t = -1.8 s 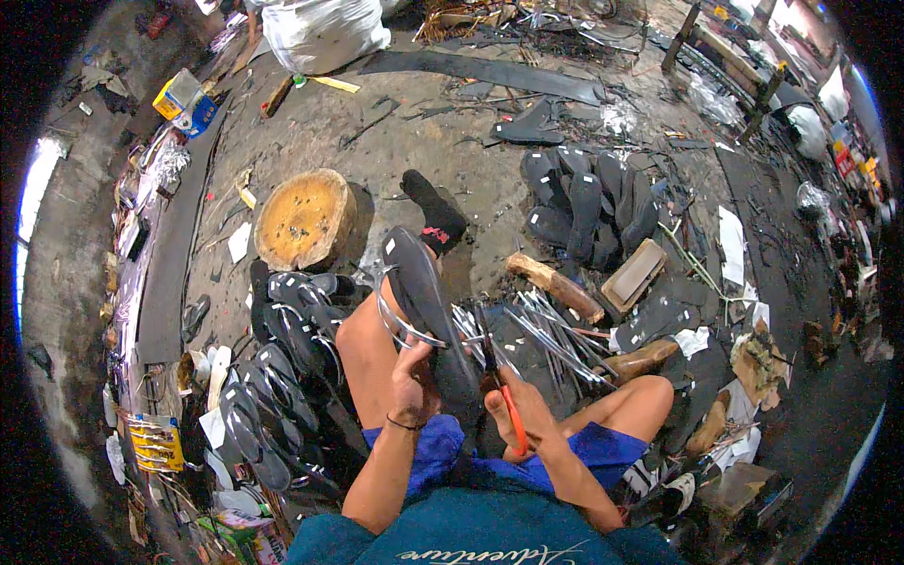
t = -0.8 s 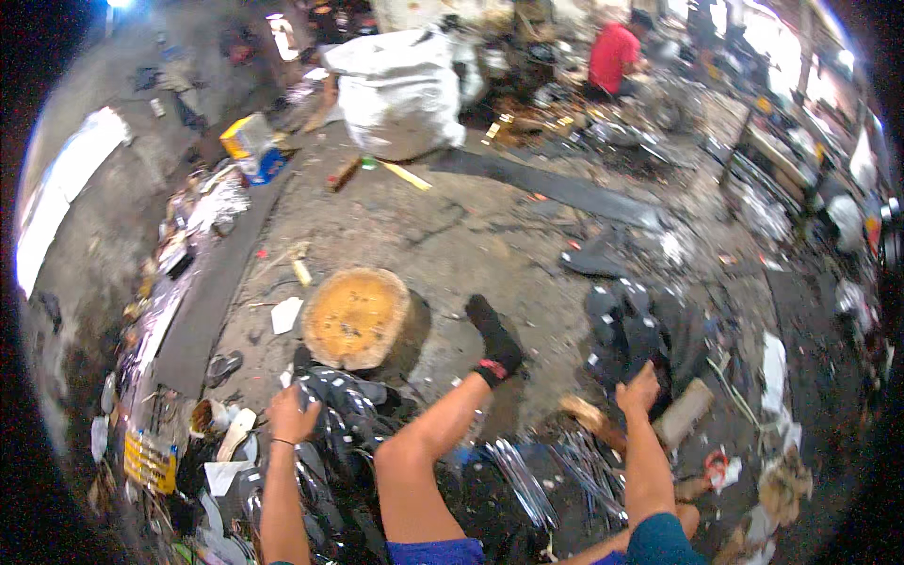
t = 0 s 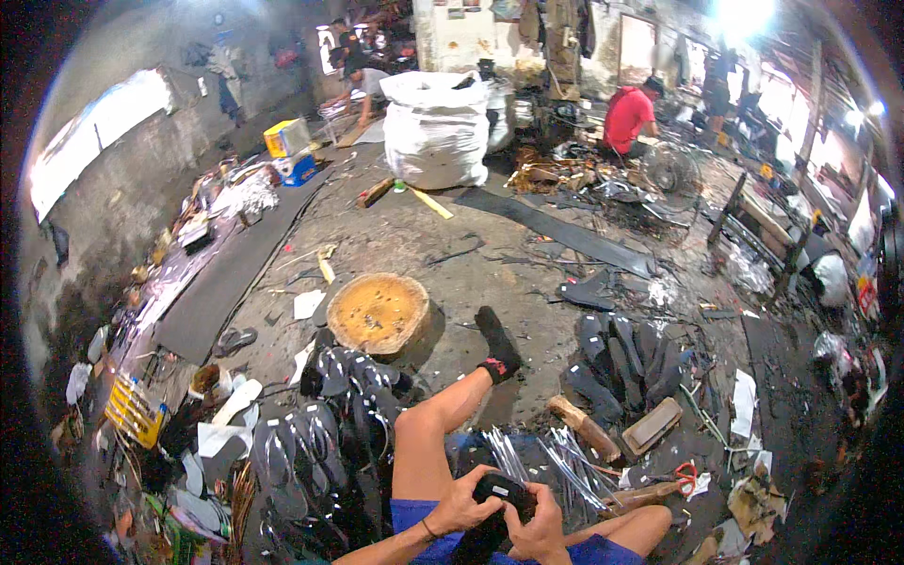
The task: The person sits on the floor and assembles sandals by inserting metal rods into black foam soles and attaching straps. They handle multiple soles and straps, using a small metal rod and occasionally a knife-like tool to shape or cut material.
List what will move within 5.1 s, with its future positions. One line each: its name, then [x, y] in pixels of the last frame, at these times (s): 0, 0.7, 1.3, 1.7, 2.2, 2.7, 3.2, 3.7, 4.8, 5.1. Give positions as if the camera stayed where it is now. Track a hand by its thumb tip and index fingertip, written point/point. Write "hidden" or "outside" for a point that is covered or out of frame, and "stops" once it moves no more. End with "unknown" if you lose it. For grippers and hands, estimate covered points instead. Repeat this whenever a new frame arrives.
black foam sole: [493, 511] [513, 543] [529, 543] [525, 542] [504, 488] [465, 478] [464, 482] [461, 499] stops
pair of silver straps: hidden hidden hidden hidden hidden hidden [514, 487] [509, 462] [460, 460] [493, 458]
left hand: [504, 500]/[499, 476] [484, 536]/[495, 515] [494, 526]/[486, 532] [488, 547]/[485, 522] [458, 493]/[450, 448] [426, 476]/[412, 440] [424, 481]/[412, 450] [502, 431]/[506, 427] [396, 394]/[393, 375] [476, 428]/[474, 404]
right hand: [505, 504]/[521, 481] [509, 544]/[510, 526] [512, 551]/[509, 537] [511, 551]/[511, 539] [478, 507]/[482, 498] [562, 474]/[565, 473] [528, 478]/[535, 479] [509, 490]/[512, 480] [520, 509]/[519, 504] [508, 493]/[507, 482]

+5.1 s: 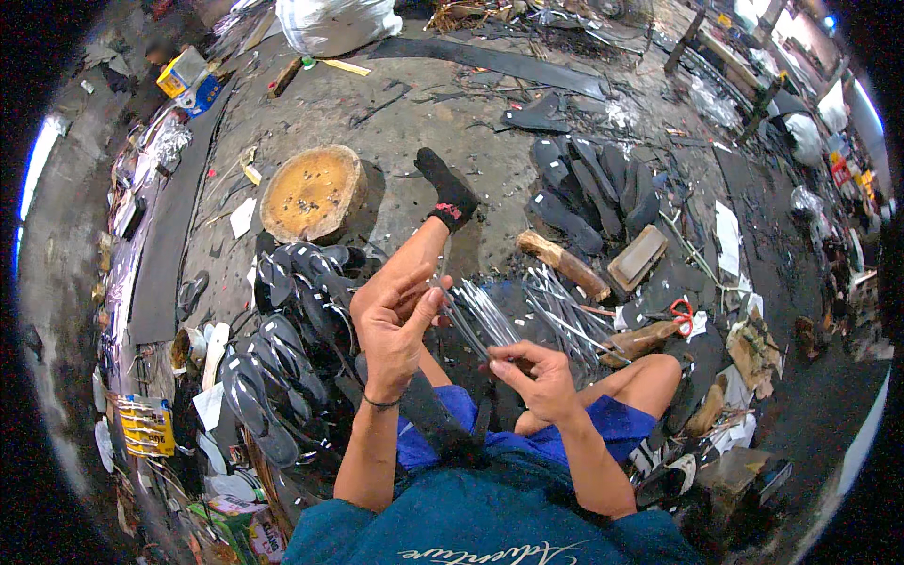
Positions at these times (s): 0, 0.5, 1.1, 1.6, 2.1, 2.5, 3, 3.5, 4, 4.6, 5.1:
black foam sole: [427, 407] [427, 407] [427, 407] [423, 391] [469, 400] [454, 399] [454, 424] [482, 409] [502, 412] [503, 387] [452, 320]
pair of silver straps: [466, 326] [481, 344] [473, 343] [467, 372] [498, 390] [487, 392] [501, 393] [506, 409] [528, 423] [562, 362] [482, 308]
left hand: [434, 293]/[424, 263] [451, 308]/[445, 283] [467, 352]/[460, 328] [418, 378]/[383, 347] [471, 405]/[458, 384] [458, 403]/[453, 378] [473, 406]/[471, 374] [479, 419]/[481, 393] [500, 437]/[498, 414] [486, 433]/[480, 409] [463, 364]/[458, 347]
right hand: [495, 365]/[491, 351] [511, 373]/[505, 358] [484, 361]/[486, 341] [459, 379]/[458, 366] [487, 393]/[496, 384] [469, 400]/[477, 393] [492, 395]/[490, 393] [502, 413]/[501, 408] [524, 432]/[521, 421] [552, 369]/[559, 364] [502, 395]/[502, 387]

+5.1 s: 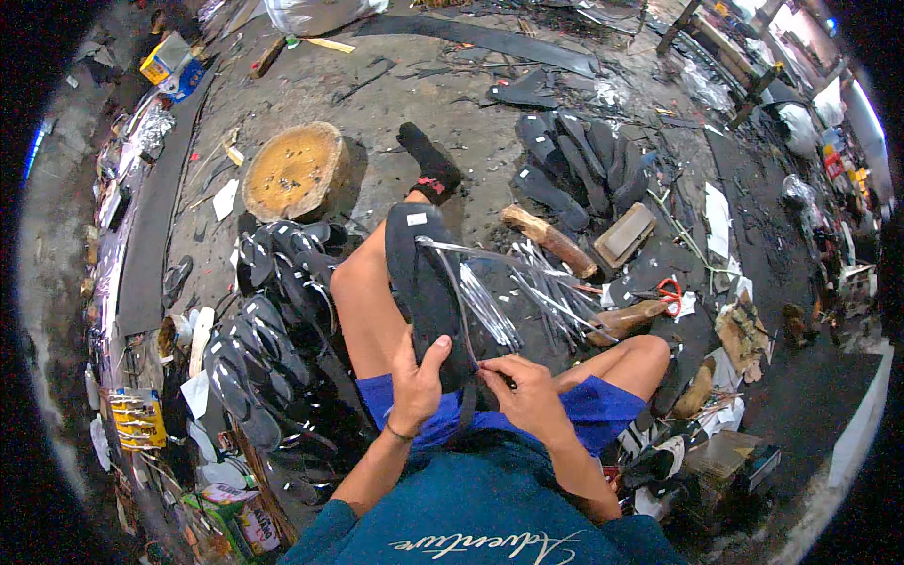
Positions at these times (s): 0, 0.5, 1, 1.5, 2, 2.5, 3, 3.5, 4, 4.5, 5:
black foam sole: [428, 294] [440, 293] [444, 302] [464, 323] [444, 383] [460, 389] [483, 334] [510, 353] [488, 334] [476, 302] [401, 248]
pair of silver straps: [463, 282] [501, 289] [501, 293] [507, 341] [468, 419] [472, 427] [514, 335] [522, 332] [486, 311] [474, 271] [388, 235]
left hand: [444, 341]/[439, 323] [463, 359]/[454, 332] [456, 358]/[448, 334] [436, 375]/[430, 341] [447, 379]/[441, 356] [460, 397]/[456, 359] [471, 367]/[460, 329] [472, 397]/[494, 384] [496, 358]/[483, 335] [476, 322]/[468, 303] [397, 269]/[397, 249]
right hand: [485, 373]/[485, 365] [488, 345]/[499, 338] [476, 358]/[486, 353] [516, 320]/[528, 285] [473, 388]/[476, 380] [475, 388]/[480, 381] [516, 320]/[547, 289] [514, 304]/[516, 291] [512, 295]/[517, 265] [494, 343]/[476, 330] [639, 274]/[639, 266]

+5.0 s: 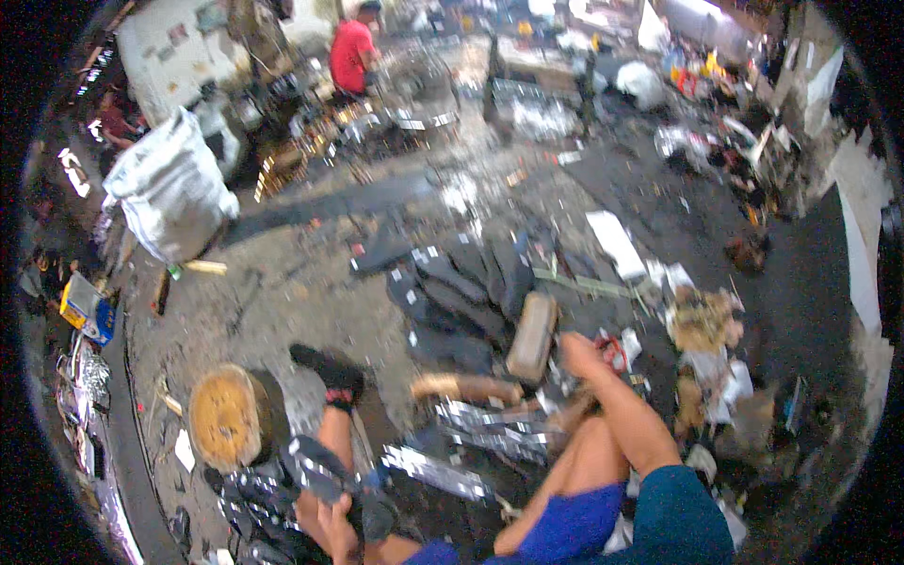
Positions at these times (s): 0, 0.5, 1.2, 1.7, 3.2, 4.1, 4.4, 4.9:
orange-handled scissors: [609, 352] [606, 367] [628, 382] [479, 532] [414, 418] stops
black foam sole: [333, 483] [325, 468] [334, 492] [347, 514] [289, 548] stops
black foam sole: hidden hidden hidden hidden [347, 564] outside stops
pair of silver straps: [319, 473] [310, 462] [309, 487] [317, 508] hidden hidden hidden hidden
pair of silver straps: hidden hidden hidden hidden [481, 434] [406, 491] [426, 504] [414, 504]
left hand: [342, 499]/[334, 479] [336, 485]/[336, 489] [340, 505]/[351, 487] [352, 526]/[350, 505] [358, 557]/[314, 542] [373, 490]/[339, 463] [409, 499]/[394, 476] [405, 511]/[394, 499]
right hand: [567, 359]/[563, 352] [613, 387]/[613, 366] [624, 375]/[622, 375] [450, 526]/[457, 528] [487, 436]/[492, 430] [446, 489]/[442, 484] [433, 509]/[431, 499] [422, 514]/[414, 504]

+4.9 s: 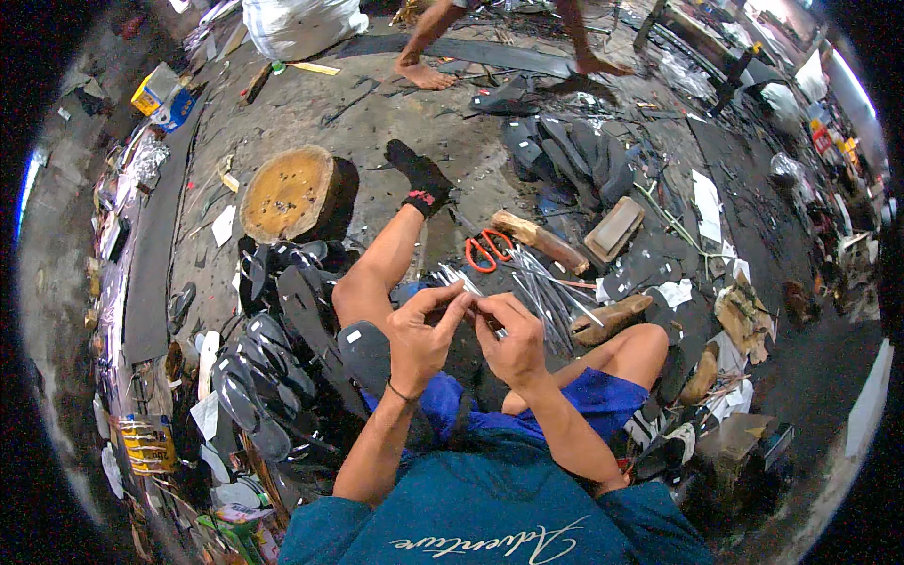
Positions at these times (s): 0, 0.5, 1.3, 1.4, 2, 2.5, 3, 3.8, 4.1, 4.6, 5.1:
black foam sole: [386, 379] [388, 384] [426, 373] [428, 373] [426, 374] [437, 378] [442, 380] [462, 383] [455, 376] [432, 358] [438, 267]
pair of silver straps: [476, 297] [443, 335] [463, 370] [465, 370] [441, 370] [450, 374] [455, 377] [474, 395] [480, 366] [495, 334] [505, 252]
left hand: [465, 299]/[459, 284] [376, 364]/[345, 342] [424, 369]/[410, 352] [427, 371]/[413, 354] [422, 377]/[413, 366] [435, 384]/[427, 363] [439, 391]/[430, 372] [459, 410]/[444, 393] [457, 396]/[442, 376] [407, 407]/[415, 382] [456, 336]/[447, 314]
right hand: [476, 313]/[475, 297] [436, 339]/[436, 327] [438, 370]/[444, 359] [439, 371]/[446, 360] [434, 371]/[441, 363] [453, 383]/[458, 381] [447, 379]/[458, 379] [477, 397]/[472, 390] [478, 370]/[483, 360] [552, 313]/[553, 309] [486, 326]/[491, 318]

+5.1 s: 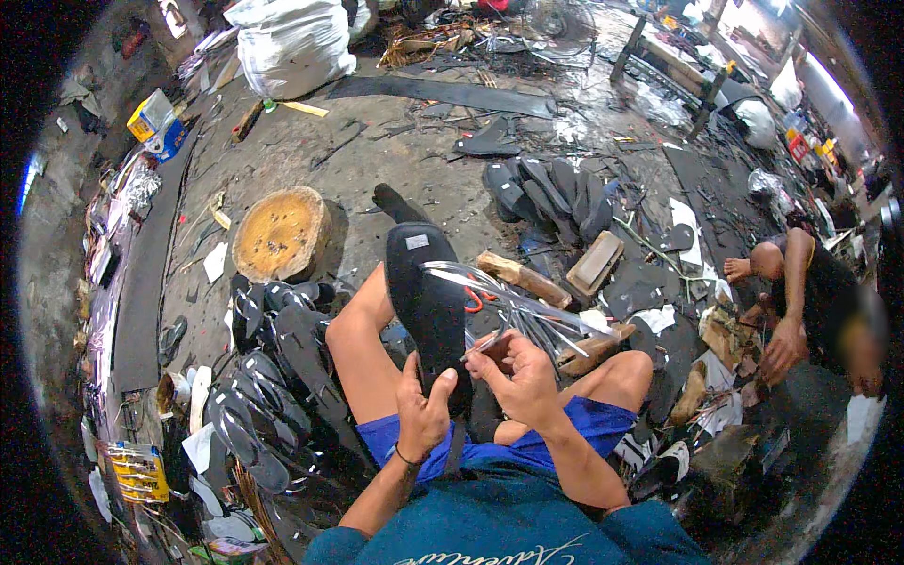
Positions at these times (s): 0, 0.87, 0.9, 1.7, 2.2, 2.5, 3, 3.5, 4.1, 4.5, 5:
orange-handled scissors: [476, 297] [476, 297] [476, 297] [476, 297] [476, 297] [476, 297] [476, 297] [476, 297] [467, 294] [482, 330] [481, 388]
black foam sole: [429, 308] [444, 330] [445, 333] [452, 419] [460, 418] [469, 411] [471, 376] [495, 394] [365, 326] [380, 309] [410, 323]
pair of silver straps: [490, 292] [485, 352] [487, 350] [478, 437] [477, 440] [487, 434] [498, 355] [504, 370] [341, 316] [353, 304] [382, 319]
left hand: [448, 371]/[439, 351] [452, 383]/[442, 365] [453, 384]/[441, 366] [456, 429]/[447, 400] [461, 425]/[454, 389] [468, 415]/[456, 382] [464, 394]/[444, 360] [465, 427]/[478, 419] [352, 338]/[376, 334] [376, 323]/[394, 309] [405, 337]/[423, 323]
right hand: [475, 361]/[480, 353] [459, 378]/[468, 365] [459, 377]/[467, 364] [476, 417]/[476, 411] [478, 413]/[478, 407] [483, 409]/[485, 397] [511, 362]/[530, 324] [492, 349]/[489, 338] [469, 301]/[477, 286] [463, 329]/[469, 344] [459, 370]/[465, 387]

